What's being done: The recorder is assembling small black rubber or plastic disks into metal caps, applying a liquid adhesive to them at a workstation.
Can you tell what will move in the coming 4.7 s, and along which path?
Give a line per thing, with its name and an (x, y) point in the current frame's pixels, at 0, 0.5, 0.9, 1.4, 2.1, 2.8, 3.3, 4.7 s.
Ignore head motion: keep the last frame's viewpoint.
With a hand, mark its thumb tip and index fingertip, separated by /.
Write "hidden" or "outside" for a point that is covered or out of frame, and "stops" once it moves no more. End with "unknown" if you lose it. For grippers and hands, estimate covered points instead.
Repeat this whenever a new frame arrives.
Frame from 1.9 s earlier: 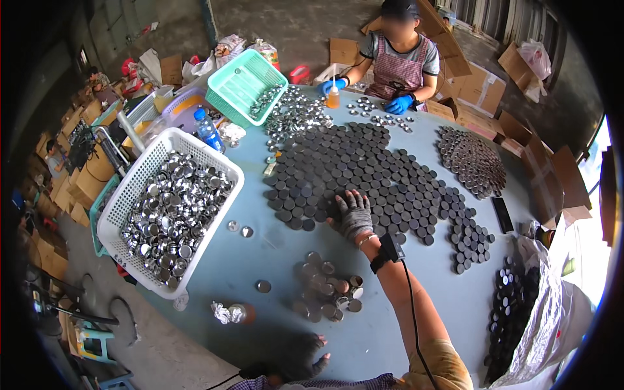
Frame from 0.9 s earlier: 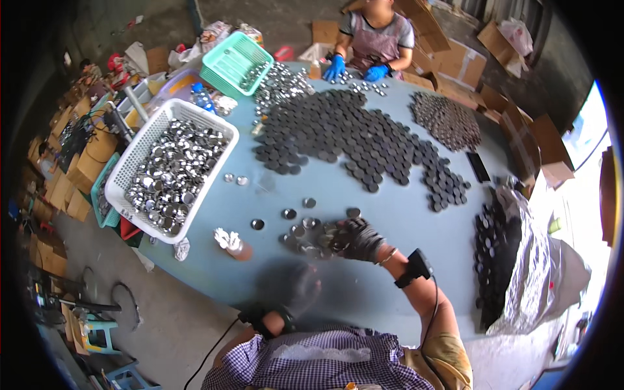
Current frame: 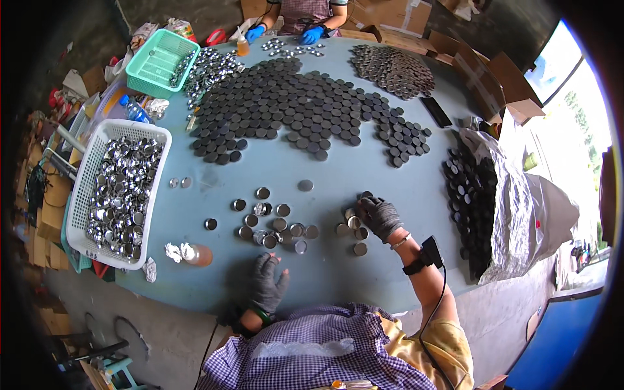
right hand: (360, 212)/(361, 207) (356, 195)/(354, 189) (306, 189)/(308, 182) (314, 202)/(311, 196) (282, 193)/(274, 190) (285, 189)/(285, 177) (276, 188)/(275, 174) (270, 216)/(263, 199)

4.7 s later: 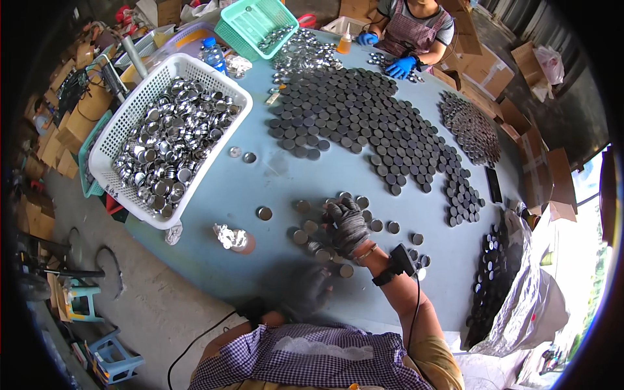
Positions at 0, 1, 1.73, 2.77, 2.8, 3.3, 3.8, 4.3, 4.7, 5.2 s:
round metal cap: (302, 207) (313, 201) (323, 186) stops
right hand: (326, 228)/(326, 209) (318, 210)/(312, 195) (319, 229)/(311, 208) (298, 214)/(294, 195) (296, 217)/(292, 199) (281, 217)/(271, 205) (326, 203)/(316, 188) (401, 227)/(399, 216) (366, 217)/(366, 206) (378, 224)/(375, 217)

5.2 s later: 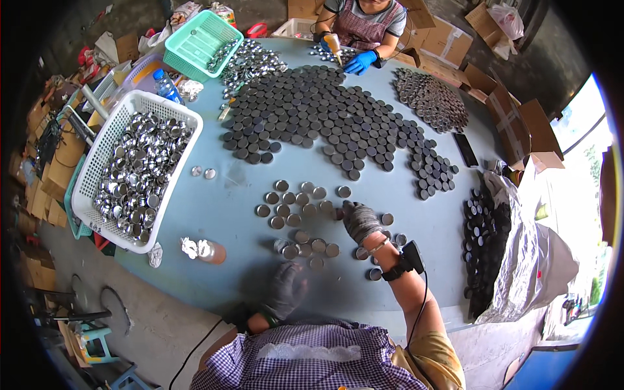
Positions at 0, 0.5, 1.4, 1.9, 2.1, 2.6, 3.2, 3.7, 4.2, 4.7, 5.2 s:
round metal cap: (386, 219) (386, 219) (386, 219) (386, 219) (386, 219) (386, 219) (386, 219) (387, 218) (349, 205) stops
left hand: (305, 282)/(300, 268) (305, 281)/(300, 268) (303, 281)/(298, 268) (304, 281)/(299, 268) (304, 280)/(298, 267) (306, 281)/(300, 268) (305, 281)/(300, 269) (305, 281)/(301, 268) (305, 281)/(301, 268) (326, 259)/(326, 246) (324, 214)/(327, 204)
right hand: (347, 213)/(344, 206) (320, 250)/(317, 239) (316, 238)/(318, 226) (318, 245)/(314, 229) (316, 233)/(313, 217) (322, 234)/(316, 216) (346, 245)/(342, 229) (385, 222)/(392, 205) (354, 209)/(354, 188) (394, 216)/(388, 200) (397, 236)/(399, 221)

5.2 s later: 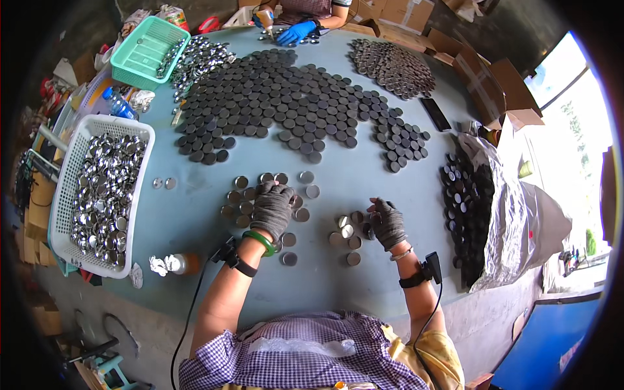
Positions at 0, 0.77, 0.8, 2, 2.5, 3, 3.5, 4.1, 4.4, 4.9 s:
left hand: (291, 204)/(292, 193) (327, 274)/(328, 261) (325, 278)/(326, 265) (326, 291)/(327, 276) stops
right hand: (372, 215)/(372, 199) (342, 227)/(347, 211) (342, 228)/(347, 211) (313, 195)/(313, 177) (324, 186)/(324, 170) (352, 223)/(350, 213) (368, 215)/(362, 194) (374, 216)/(373, 198) (377, 219)/(374, 206) (376, 237)/(381, 225)

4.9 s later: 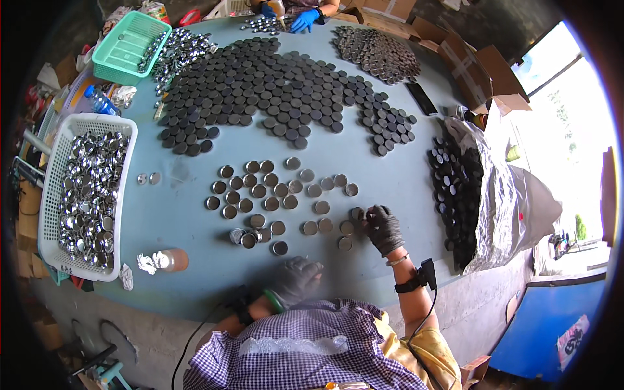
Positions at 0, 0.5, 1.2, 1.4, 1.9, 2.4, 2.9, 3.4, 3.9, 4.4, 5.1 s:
round metal cap: (344, 243) (344, 243) (344, 243) (344, 243) (337, 231) hidden hidden hidden hidden hidden hidden
nested metal caps: (248, 240) (248, 240) (248, 240) (248, 240) (248, 240) (248, 240) (248, 240) (248, 240) (248, 240) (248, 240) (218, 253)
left hand: (317, 276)/(319, 267) (318, 276)/(318, 267) (319, 277)/(319, 267) (318, 277)/(319, 267) (311, 276)/(312, 266) (258, 241)/(249, 227) (240, 249)/(226, 235) (259, 231)/(260, 219) (248, 220)/(247, 215) (261, 238)/(257, 229) (231, 265)/(213, 251)
right hand: (365, 222)/(369, 209) (358, 204)/(356, 196) (348, 235)/(353, 227) (361, 236)/(360, 227) (343, 235)/(338, 225) (297, 226)/(293, 217) (273, 244)/(263, 223) (280, 217)/(279, 206) (268, 235)/(269, 225) (289, 223)/(290, 216) (294, 226)/(291, 219)

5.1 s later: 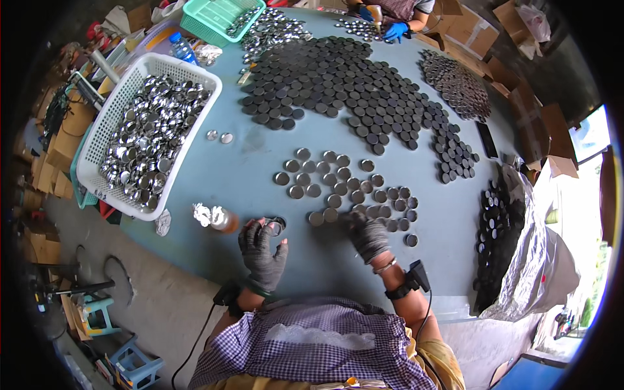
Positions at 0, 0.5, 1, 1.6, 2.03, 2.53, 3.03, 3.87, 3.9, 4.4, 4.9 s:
nested metal caps: (274, 226) (270, 227) (277, 235) (273, 232) (272, 215) (270, 201) (269, 196) (255, 181) (253, 181) (259, 176) (258, 176)
left hand: (282, 242)/(271, 223) (272, 240)/(260, 219) (275, 238)/(267, 220) (278, 240)/(265, 223) (281, 224)/(269, 206) (280, 209)/(268, 195) (278, 202)/(266, 189) (266, 185)/(254, 175) (266, 185)/(254, 175) (266, 181)/(254, 167) (261, 175)/(249, 165)
right hand: (350, 224)/(349, 216) (286, 229)/(276, 212) (294, 242)/(285, 218) (306, 216)/(303, 197) (317, 238)/(315, 219) (330, 254)/(330, 234) (329, 256)/(328, 237) (326, 259)/(325, 249) (325, 259)/(325, 249) (326, 258)/(323, 242) (326, 259)/(323, 242)

